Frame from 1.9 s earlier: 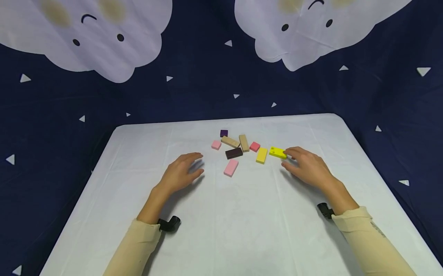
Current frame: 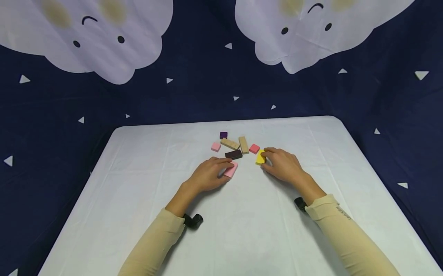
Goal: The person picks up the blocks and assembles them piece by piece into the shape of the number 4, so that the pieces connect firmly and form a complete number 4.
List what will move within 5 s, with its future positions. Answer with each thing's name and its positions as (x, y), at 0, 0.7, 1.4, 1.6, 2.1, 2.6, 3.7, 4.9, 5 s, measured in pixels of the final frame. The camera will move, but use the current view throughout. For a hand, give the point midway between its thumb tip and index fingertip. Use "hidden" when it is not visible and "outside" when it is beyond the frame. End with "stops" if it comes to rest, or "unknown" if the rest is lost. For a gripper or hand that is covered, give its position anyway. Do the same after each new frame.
pale yellow rectangular block: (260, 157) (261, 158) (261, 159) (260, 161) (257, 166) (254, 171) (247, 189) (247, 192) (247, 193)
right hand: (262, 160) (262, 160) (264, 161) (263, 162) (258, 167) (255, 172) (248, 190) (248, 195) (248, 195)

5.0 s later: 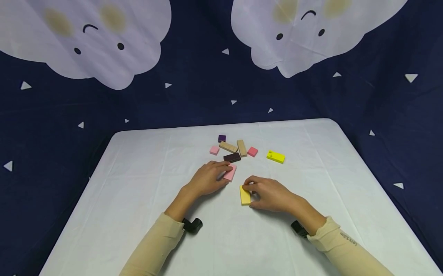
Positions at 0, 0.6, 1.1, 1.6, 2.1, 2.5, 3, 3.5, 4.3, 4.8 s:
right hand: (246, 197) (247, 197) (248, 180) (253, 162) (255, 153) stops

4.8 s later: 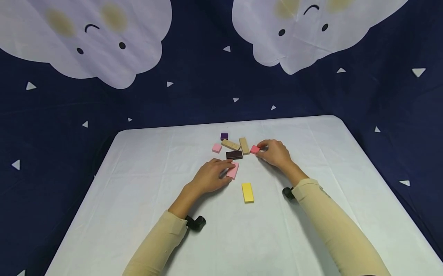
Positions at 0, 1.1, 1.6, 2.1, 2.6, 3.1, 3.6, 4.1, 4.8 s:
long light pink block: (233, 170) (242, 173) (245, 175) (246, 175) stops
left hand: (234, 172) (243, 175) (246, 178) (247, 180) (248, 179) (249, 179) (250, 182) stops

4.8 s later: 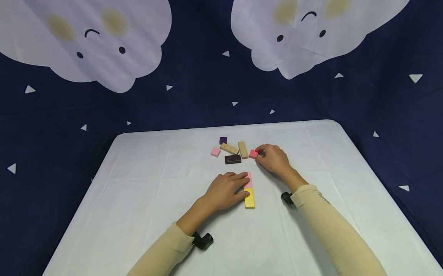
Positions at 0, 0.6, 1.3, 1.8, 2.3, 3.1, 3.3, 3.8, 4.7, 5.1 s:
small coral red square block: (254, 154) (254, 157) (248, 165) stops
right hand: (257, 155) (257, 157) (250, 165) (249, 166) (249, 166) (248, 167) (248, 167) (249, 166) (271, 153) (279, 153)

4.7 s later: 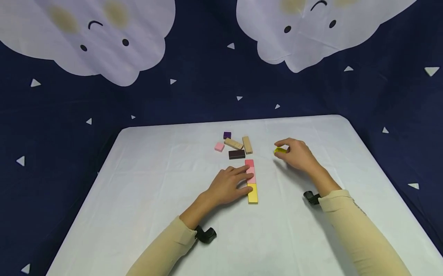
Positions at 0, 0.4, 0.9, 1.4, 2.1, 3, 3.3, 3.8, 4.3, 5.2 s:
bright yellow cheese-patterned block: (281, 151) (281, 151) (283, 153) (282, 154) (275, 158) (268, 163) (265, 163) (263, 163) (262, 164) (259, 165)
right hand: (276, 149) (284, 149) (287, 154) (286, 154) (278, 158) (272, 163) (269, 163) (266, 164) (265, 164) (259, 153)

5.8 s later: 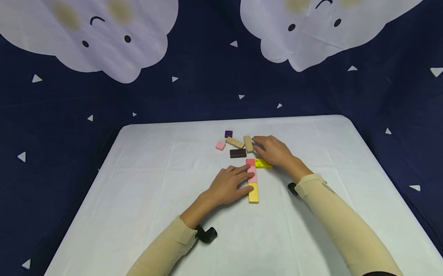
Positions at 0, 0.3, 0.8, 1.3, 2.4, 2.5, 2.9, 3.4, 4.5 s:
right hand: (254, 144) (250, 142) (250, 143) (250, 144) (250, 150) (250, 151) (250, 151) (251, 148) (253, 173)

